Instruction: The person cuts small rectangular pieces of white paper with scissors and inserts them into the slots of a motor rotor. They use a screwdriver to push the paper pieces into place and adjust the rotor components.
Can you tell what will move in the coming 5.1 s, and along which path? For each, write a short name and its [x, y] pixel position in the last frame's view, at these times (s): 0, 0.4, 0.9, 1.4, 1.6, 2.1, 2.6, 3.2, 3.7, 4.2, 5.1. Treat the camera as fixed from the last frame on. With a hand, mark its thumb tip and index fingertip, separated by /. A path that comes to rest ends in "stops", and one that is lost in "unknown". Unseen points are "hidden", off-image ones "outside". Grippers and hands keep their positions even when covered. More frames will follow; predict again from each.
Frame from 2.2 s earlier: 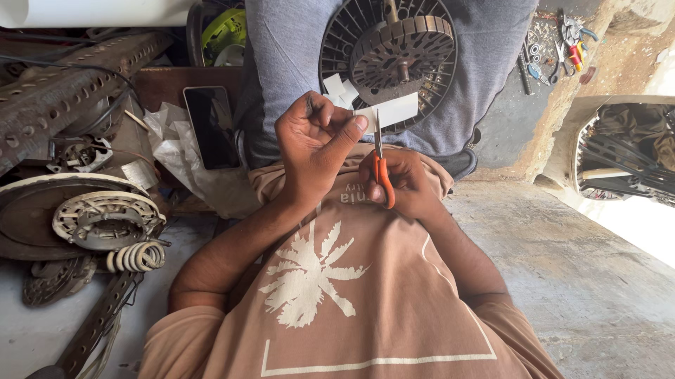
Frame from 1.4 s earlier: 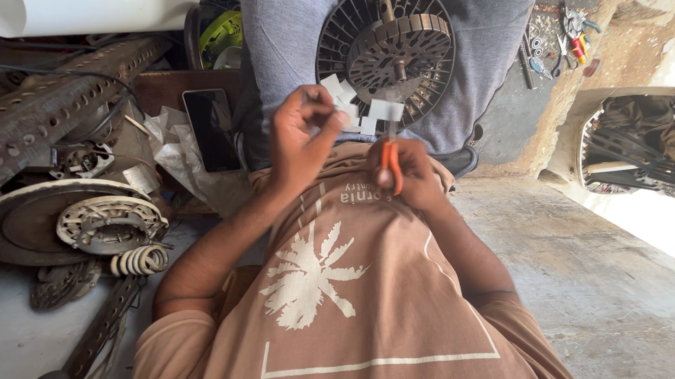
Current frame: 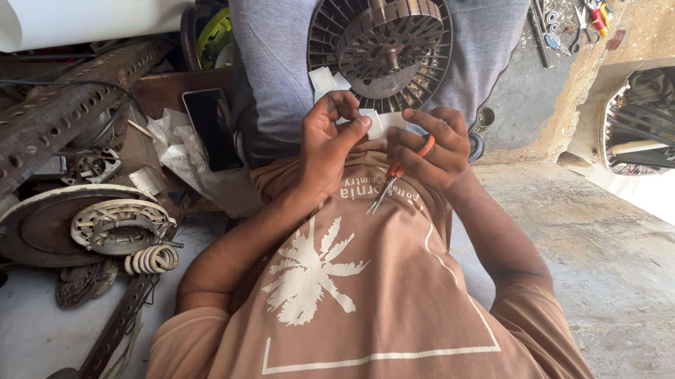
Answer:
orange-handled scissors: [397, 172] [409, 174] [408, 165] [405, 164] [407, 165] [411, 168] [413, 167] [393, 168] [384, 164] [381, 162] [381, 159]
white paper strip: [388, 123] [387, 135] [389, 136] [392, 136] [394, 135] [400, 136] [402, 138] [383, 111] [380, 113] [374, 111] [374, 115]
small flat white paper rectangle: [369, 123] [374, 136] [379, 134] [383, 135] [387, 134] [391, 135] [392, 137] [364, 116] [364, 117] [358, 115] [361, 122]
left hand: [367, 122]/[358, 105] [373, 136]/[360, 114] [376, 136]/[363, 106] [375, 136]/[367, 114] [381, 136]/[374, 112] [384, 133]/[371, 113] [384, 134]/[364, 123] [356, 118]/[325, 113] [358, 119]/[325, 117] [351, 117]/[318, 118] [355, 122]/[324, 122]
right hand: [383, 144]/[401, 150] [378, 155]/[408, 149] [376, 146]/[406, 143] [379, 147]/[406, 142] [384, 142]/[408, 142] [383, 152]/[411, 144] [384, 154]/[411, 143] [388, 202]/[374, 180] [371, 192]/[366, 173] [370, 194]/[371, 181] [372, 188]/[374, 178]

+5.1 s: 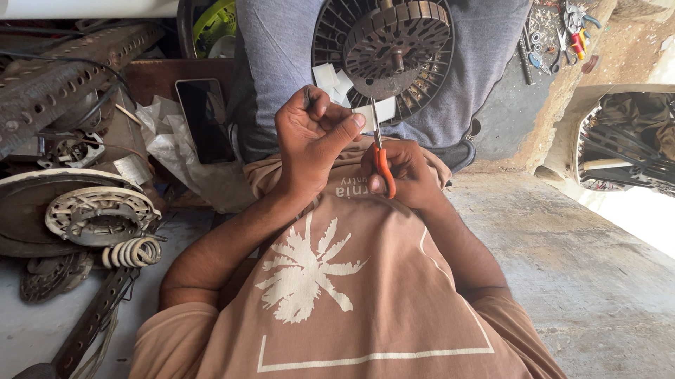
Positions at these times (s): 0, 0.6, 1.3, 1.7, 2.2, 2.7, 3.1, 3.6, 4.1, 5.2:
orange-handled scissors: [380, 158] [392, 120] [390, 127] [388, 126] [425, 113] [413, 151] [408, 155] [410, 162] [414, 166] [417, 167]
white paper strip: [380, 112] [382, 105] [382, 98] [382, 94] [393, 114] [404, 135] [397, 134] [398, 137] [399, 139] [404, 141]
small flat white paper rectangle: [364, 118] [331, 73] [352, 114] [362, 115] [389, 134] [392, 132] [392, 133] [394, 137] [397, 138] [401, 140]
left hand: [358, 118]/[326, 116] [330, 94]/[331, 84] [348, 114]/[341, 103] [355, 115]/[349, 104] [386, 136]/[383, 112] [386, 132]/[380, 111] [385, 132]/[382, 103] [389, 133]/[385, 110] [394, 141]/[392, 107] [394, 140]/[396, 121]
right hand: [370, 186]/[372, 177] [398, 125]/[397, 100] [390, 120]/[393, 106] [391, 115]/[394, 106] [399, 131]/[413, 118] [393, 145]/[408, 126] [387, 147]/[408, 130] [392, 150]/[412, 136] [396, 155]/[415, 139] [396, 155]/[420, 138]

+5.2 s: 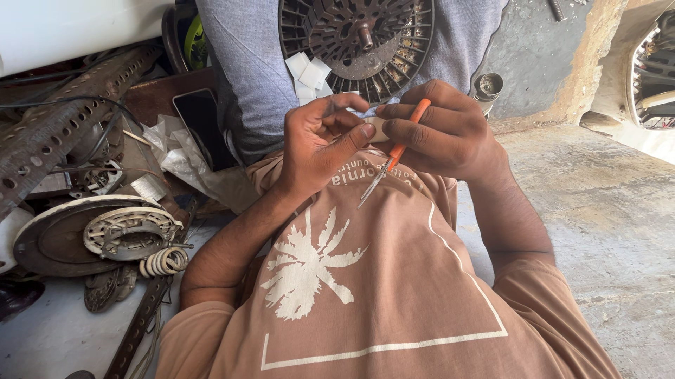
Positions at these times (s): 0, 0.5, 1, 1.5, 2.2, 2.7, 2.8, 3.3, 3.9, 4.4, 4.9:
orange-handled scissors: [393, 156] [386, 160] [381, 155] [376, 156] [377, 154] [375, 155] [374, 154] [371, 155] [382, 148] [434, 66] [447, 58]
white paper strip: [378, 130] [360, 111] [355, 112] [351, 110] [352, 109] [348, 112] [348, 112] [344, 119] [344, 129] [317, 80] hidden
small flat white paper rectangle: [374, 130] [352, 113] [344, 115] [340, 113] [342, 112] [338, 115] [337, 116] [333, 122] [334, 132] [295, 70] [281, 82]
left hand: [367, 130]/[369, 110] [345, 118]/[330, 119] [342, 117]/[329, 119] [339, 116]/[327, 120] [339, 115]/[325, 122] [337, 115]/[323, 125] [337, 116]/[322, 127] [333, 123]/[319, 133] [334, 127]/[320, 135] [309, 105]/[309, 93] [279, 84]/[275, 79]
right hand: [372, 146]/[390, 125] [379, 201]/[367, 177] [370, 193]/[363, 170] [368, 194]/[361, 172] [368, 191]/[363, 171] [366, 192]/[367, 177] [365, 192]/[366, 177] [367, 190]/[366, 176] [364, 171]/[372, 161] [426, 80]/[442, 77] [438, 73]/[455, 73]

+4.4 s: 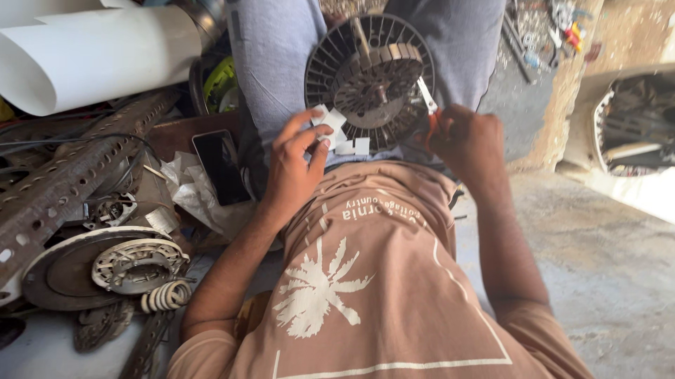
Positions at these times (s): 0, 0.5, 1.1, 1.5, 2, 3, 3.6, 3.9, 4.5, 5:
small flat white paper rectangle: [320, 114] [306, 124] [314, 79] [323, 72] stops
small creased white paper piece: hidden [324, 131] [324, 131] [326, 135] [382, 156] [383, 168] [389, 175] [386, 176] [403, 190] [408, 195]
left hand: [326, 143]/[326, 133] [300, 125]/[296, 121] [307, 86]/[299, 78] [331, 146]/[320, 124] [384, 183]/[375, 163] [374, 172]/[370, 182] [383, 178]/[376, 181] [381, 177]/[376, 181] [405, 190]/[397, 195] [409, 201]/[399, 200]
right hand: [426, 125]/[440, 122] [436, 119]/[450, 119] [435, 139]/[440, 122] [434, 131]/[441, 120] [390, 170]/[391, 160] [392, 167]/[396, 159] [397, 176]/[398, 168] [403, 190]/[402, 174] [420, 187]/[408, 184] [415, 196]/[408, 191]

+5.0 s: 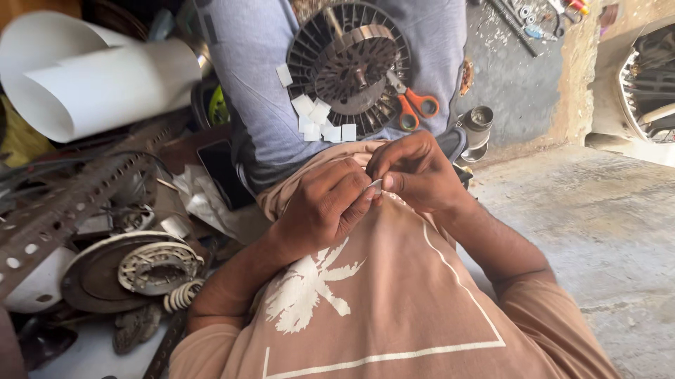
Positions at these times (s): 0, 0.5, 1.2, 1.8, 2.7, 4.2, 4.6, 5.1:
small creased white paper piece: [377, 184] [379, 191] [367, 182] [368, 181] [363, 170] [348, 145] [337, 148] [342, 142]
left hand: [376, 190]/[367, 190] [378, 200]/[367, 195] [366, 182]/[361, 184] [367, 182]/[360, 185] [360, 163]/[357, 166] [351, 144]/[341, 145] [322, 135]/[330, 143] [339, 141]/[337, 146]
right hand: [385, 184]/[380, 180] [386, 192]/[381, 188] [377, 179]/[368, 179] [374, 182]/[368, 179] [367, 171]/[362, 174] [355, 159]/[352, 146] [347, 163]/[347, 151] [348, 147]/[347, 140]

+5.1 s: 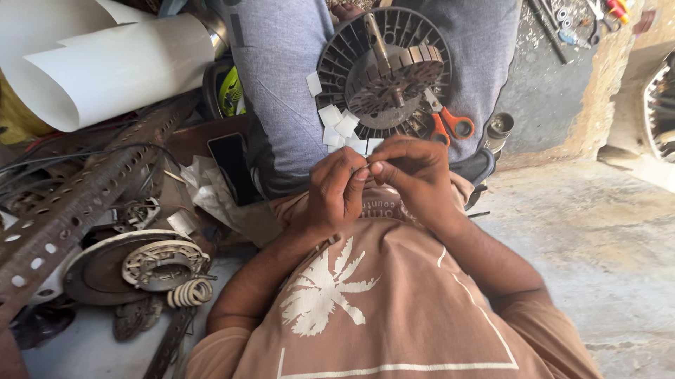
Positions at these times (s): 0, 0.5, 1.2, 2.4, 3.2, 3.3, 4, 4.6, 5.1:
small creased white paper piece: [368, 164] [374, 172] [387, 181] [377, 180] [374, 170] [365, 165] [374, 166] [384, 171] [385, 177]
left hand: [367, 165]/[363, 168] [369, 165]/[367, 171] [384, 178]/[377, 178] [376, 175]/[370, 177] [369, 164]/[367, 164] [359, 161]/[358, 168] [373, 173]/[369, 171] [379, 175]/[373, 170] [379, 185]/[376, 183]
right hand: [374, 169]/[373, 162] [386, 169]/[382, 166] [393, 184]/[388, 177] [382, 185]/[376, 180] [372, 176]/[373, 165] [367, 174]/[369, 167] [378, 173]/[386, 167] [390, 172]/[388, 163] [392, 172]/[393, 170]

